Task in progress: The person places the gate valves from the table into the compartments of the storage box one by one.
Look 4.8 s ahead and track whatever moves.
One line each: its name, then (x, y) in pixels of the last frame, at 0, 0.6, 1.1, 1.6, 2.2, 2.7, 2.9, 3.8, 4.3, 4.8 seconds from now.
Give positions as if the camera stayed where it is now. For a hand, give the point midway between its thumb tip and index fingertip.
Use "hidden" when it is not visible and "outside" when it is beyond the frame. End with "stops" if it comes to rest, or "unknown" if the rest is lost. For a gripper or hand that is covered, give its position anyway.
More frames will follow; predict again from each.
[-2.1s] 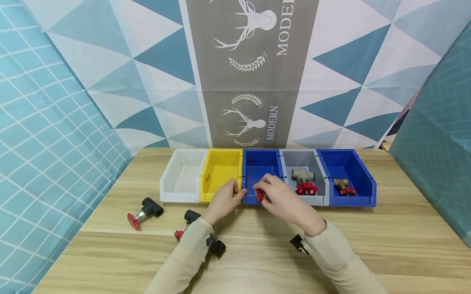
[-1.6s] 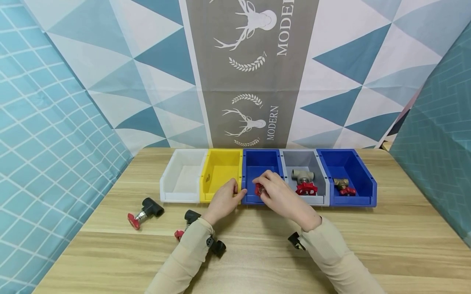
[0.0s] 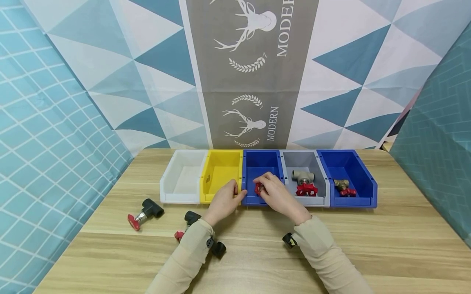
right hand: (253, 187) (254, 184) (254, 183) (254, 187) (255, 192) (253, 193) (252, 193) (247, 200) stops

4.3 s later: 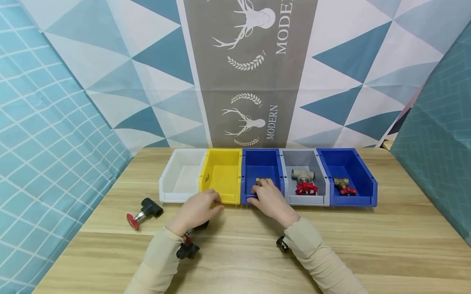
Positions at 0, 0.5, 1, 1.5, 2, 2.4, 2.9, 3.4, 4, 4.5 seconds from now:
black gate valve with red handwheel: (192, 229) (190, 228) (196, 227) (201, 225) (201, 224) (202, 220) (204, 212) (209, 206) (216, 195) (218, 191)
left hand: (217, 209) (200, 221) (197, 224) (201, 235) (199, 237) (202, 227) (201, 217) (206, 206) (213, 191) (216, 188)

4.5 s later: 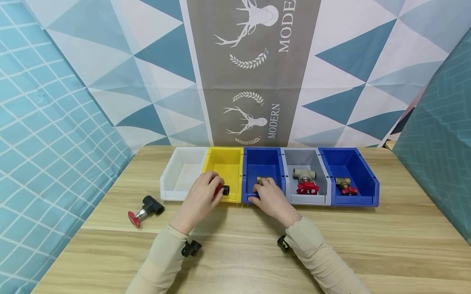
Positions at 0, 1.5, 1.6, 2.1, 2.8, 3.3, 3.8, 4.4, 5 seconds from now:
black gate valve with red handwheel: (220, 189) (225, 185) (225, 185) (225, 184) (226, 181) (226, 182) (224, 180) stops

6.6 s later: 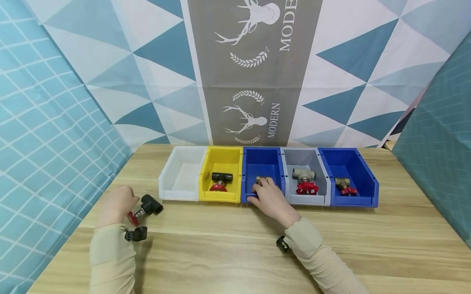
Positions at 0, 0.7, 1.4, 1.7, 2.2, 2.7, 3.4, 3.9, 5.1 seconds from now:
black gate valve with red handwheel: (145, 209) (146, 209) (148, 204) (148, 203) (148, 193) (155, 183) (180, 180) (187, 183) hidden
left hand: (128, 203) (128, 210) (137, 199) (140, 196) (146, 196) (150, 186) (174, 180) (182, 181) unknown

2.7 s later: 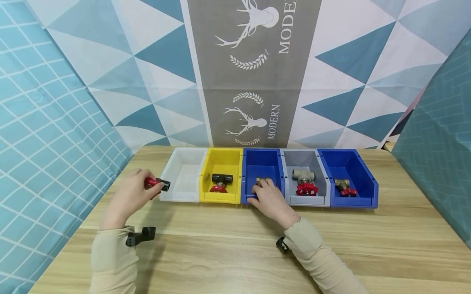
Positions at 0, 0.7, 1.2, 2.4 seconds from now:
black gate valve with red handwheel: (156, 184) (180, 181) (187, 184) hidden
left hand: (151, 187) (174, 181) (183, 182) unknown

